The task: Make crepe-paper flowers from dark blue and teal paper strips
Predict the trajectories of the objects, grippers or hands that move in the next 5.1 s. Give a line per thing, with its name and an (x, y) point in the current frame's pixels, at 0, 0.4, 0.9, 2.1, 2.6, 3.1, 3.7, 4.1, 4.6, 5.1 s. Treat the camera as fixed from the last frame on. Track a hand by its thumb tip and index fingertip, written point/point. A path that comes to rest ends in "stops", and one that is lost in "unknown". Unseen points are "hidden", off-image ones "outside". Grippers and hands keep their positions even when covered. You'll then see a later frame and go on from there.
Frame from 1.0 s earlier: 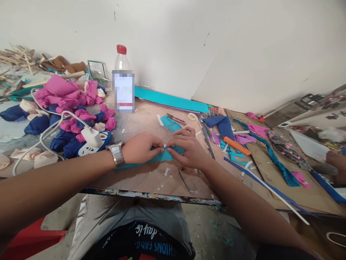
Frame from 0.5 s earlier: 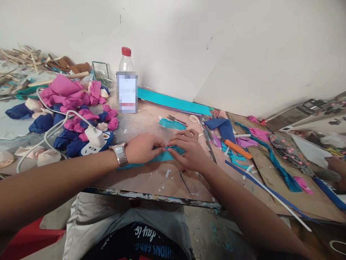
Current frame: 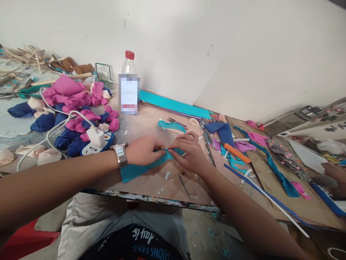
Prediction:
left hand: (166, 152)/(159, 157) (160, 151)/(163, 157) (168, 148)/(162, 156) (167, 149)/(162, 151) (167, 150)/(165, 153) (167, 152)/(158, 157) (170, 149)/(161, 155) (168, 148)/(165, 152) (168, 148)/(164, 149) (167, 148)/(166, 149)

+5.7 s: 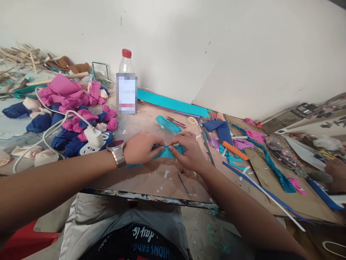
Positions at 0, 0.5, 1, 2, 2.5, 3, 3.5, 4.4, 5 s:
left hand: (164, 148)/(162, 149) (164, 150)/(158, 155) (168, 148)/(158, 155) (166, 149)/(162, 151) (166, 149)/(162, 154) (164, 151)/(160, 155) (163, 151)/(159, 155) (162, 155)/(158, 157) (162, 158)/(157, 158)
right hand: (169, 147)/(169, 147) (168, 148)/(168, 149) (169, 149)/(167, 151) (169, 148)/(169, 150) (170, 148)/(171, 149) (167, 151)/(168, 151) (166, 153)/(166, 152) (166, 152)/(165, 152) (166, 152)/(166, 155)

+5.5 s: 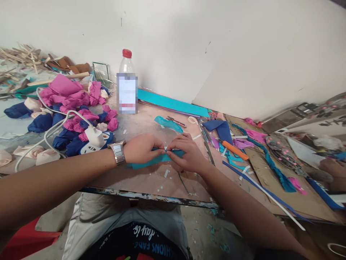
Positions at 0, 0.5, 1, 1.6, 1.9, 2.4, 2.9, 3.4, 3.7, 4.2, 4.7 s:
left hand: (166, 152)/(157, 157) (165, 152)/(156, 157) (167, 151)/(160, 157) (169, 149)/(162, 155) (169, 148)/(163, 154) (168, 146)/(162, 153) (168, 148)/(161, 153) (169, 147)/(164, 153) (169, 146)/(162, 154) (164, 150)/(164, 155) (164, 153)/(159, 157)

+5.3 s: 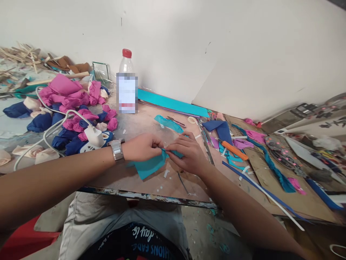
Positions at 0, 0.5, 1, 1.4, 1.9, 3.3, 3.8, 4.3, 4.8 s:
left hand: (161, 152)/(161, 157) (166, 149)/(162, 156) (167, 149)/(161, 155) (165, 149)/(162, 154) (165, 149)/(161, 151) (165, 149)/(165, 152) (166, 150)/(157, 155) (166, 150)/(164, 154) (168, 147)/(163, 153)

